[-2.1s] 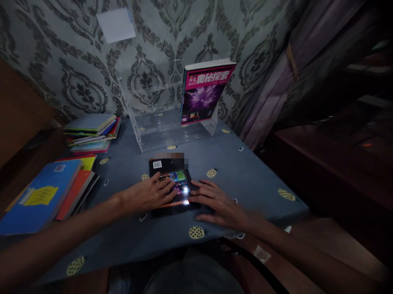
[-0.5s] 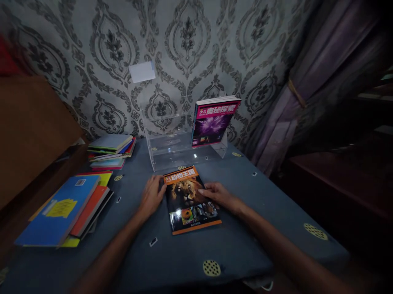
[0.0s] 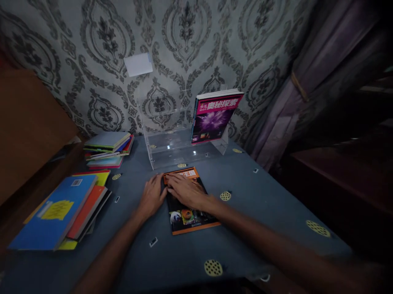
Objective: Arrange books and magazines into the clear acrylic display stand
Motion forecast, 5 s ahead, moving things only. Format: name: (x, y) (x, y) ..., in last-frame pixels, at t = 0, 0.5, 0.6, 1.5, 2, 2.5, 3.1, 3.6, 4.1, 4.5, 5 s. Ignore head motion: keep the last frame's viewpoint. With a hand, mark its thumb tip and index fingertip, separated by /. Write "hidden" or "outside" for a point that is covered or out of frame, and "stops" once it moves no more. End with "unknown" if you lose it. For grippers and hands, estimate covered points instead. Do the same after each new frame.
left hand: (165, 186)/(165, 174) (166, 186)/(165, 175) (166, 186)/(165, 175) (183, 178)/(191, 170) (189, 178)/(199, 171) (200, 224)/(222, 222) (182, 192)/(186, 180) (170, 179)/(162, 171) (174, 181)/(174, 179) (172, 179)/(174, 176) (174, 178)/(181, 178)
right hand: (169, 188)/(166, 185) (194, 173)/(189, 171) (194, 173)/(190, 171) (199, 167)/(194, 168) (199, 166)/(193, 166) (199, 169)/(192, 169) (193, 179)/(189, 172) (190, 197)/(186, 182) (198, 183)/(197, 168) (202, 175)/(199, 168) (205, 169)/(200, 169)

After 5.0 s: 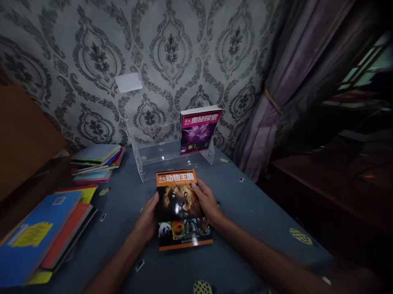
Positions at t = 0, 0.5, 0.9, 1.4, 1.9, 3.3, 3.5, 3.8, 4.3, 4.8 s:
black and orange lion-cover magazine: (182, 209) (185, 205) (188, 189) (200, 136) (202, 142) (201, 149) (207, 150) (207, 150) (203, 147) (201, 149)
left hand: (161, 190)/(169, 190) (163, 197)/(165, 191) (170, 181)/(169, 174) (189, 140)/(187, 140) (189, 145)/(190, 147) (184, 158)/(185, 155) (186, 160)/(188, 158) (188, 163)/(189, 158) (184, 157)/(185, 158) (185, 159)/(184, 157)
right hand: (190, 181)/(187, 180) (196, 180)/(188, 182) (201, 173)/(203, 179) (215, 130)/(212, 131) (215, 137)/(213, 139) (214, 149)/(216, 141) (216, 150)/(215, 145) (216, 150)/(216, 146) (215, 147)/(214, 142) (214, 148)/(213, 143)

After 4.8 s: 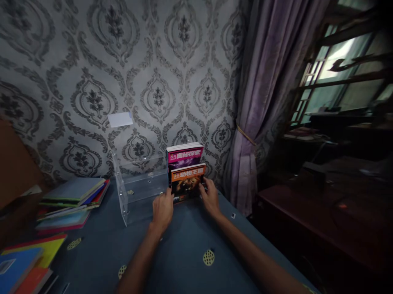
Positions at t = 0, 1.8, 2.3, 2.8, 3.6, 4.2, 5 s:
right hand: (200, 183)/(198, 177) (185, 200)/(179, 193) (206, 176)/(202, 166) (197, 142)/(192, 141) (177, 147)/(174, 149) (125, 258)/(113, 256) (128, 278)/(115, 276)

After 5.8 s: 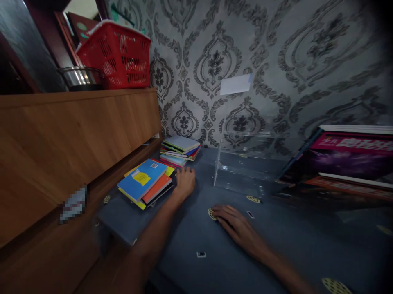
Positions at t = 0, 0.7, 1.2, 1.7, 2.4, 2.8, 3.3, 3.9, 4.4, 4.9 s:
blue book with yellow heart: (142, 179) (142, 179) (142, 179) (142, 179) (142, 179) (141, 181) (152, 190) (172, 206) (211, 229) (217, 230)
left hand: (191, 176)/(192, 173) (155, 177)/(150, 173) unknown
right hand: (219, 219)/(211, 214) (220, 219)/(212, 213) (217, 220)/(212, 218) (221, 220)/(215, 217) (219, 219)/(210, 215) (218, 220)/(210, 215) (217, 221)/(210, 217) (192, 225)/(188, 199) (223, 232)/(212, 218) (216, 216)/(206, 206)

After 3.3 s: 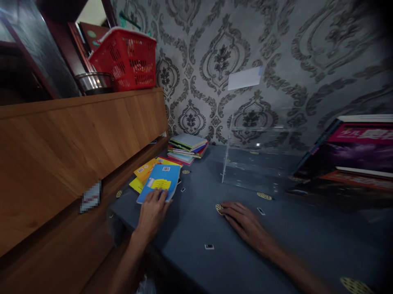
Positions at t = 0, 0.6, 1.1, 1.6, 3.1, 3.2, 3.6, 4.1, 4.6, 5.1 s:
blue book with yellow heart: (160, 185) (180, 199) (219, 222) (226, 223) (218, 235) (216, 236) (214, 239) (219, 263) (232, 283) (236, 215)
left hand: (169, 199)/(168, 191) (197, 219)/(193, 208) (238, 259)/(228, 232) (202, 203)/(202, 193) (202, 213)/(202, 203) (203, 222)/(203, 208) outside/(215, 262) outside/(221, 272) (189, 293)/(218, 278) (221, 173)/(215, 168)
right hand: (225, 215)/(218, 212) (199, 218)/(196, 194) (232, 227)/(220, 213) (224, 211)/(213, 201) unknown

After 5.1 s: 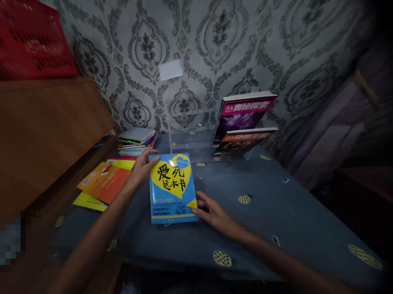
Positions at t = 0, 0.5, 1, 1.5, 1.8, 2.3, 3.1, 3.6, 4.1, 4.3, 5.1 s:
blue book with yellow heart: (173, 188) (178, 202) (178, 202) (177, 200) (178, 197) (178, 199) (179, 192) (181, 188) (185, 193) (184, 196) (184, 200)
left hand: (161, 157)/(159, 154) (166, 178)/(165, 178) (169, 183)/(172, 181) (175, 188)/(188, 183) (191, 220)/(212, 220) (168, 194)/(168, 181) (161, 175)/(163, 174) (178, 179)/(177, 172) (183, 179)/(190, 167) (180, 170)/(188, 163) (178, 187)/(174, 175)
right hand: (190, 208)/(183, 196) (194, 210)/(189, 193) (178, 183)/(172, 178) (182, 173)/(176, 171) (182, 173)/(175, 170) (191, 190)/(186, 189) (188, 181)/(184, 178) (188, 168)/(178, 171) (190, 177)/(184, 175) (191, 181)/(186, 180) (191, 185)/(187, 182)

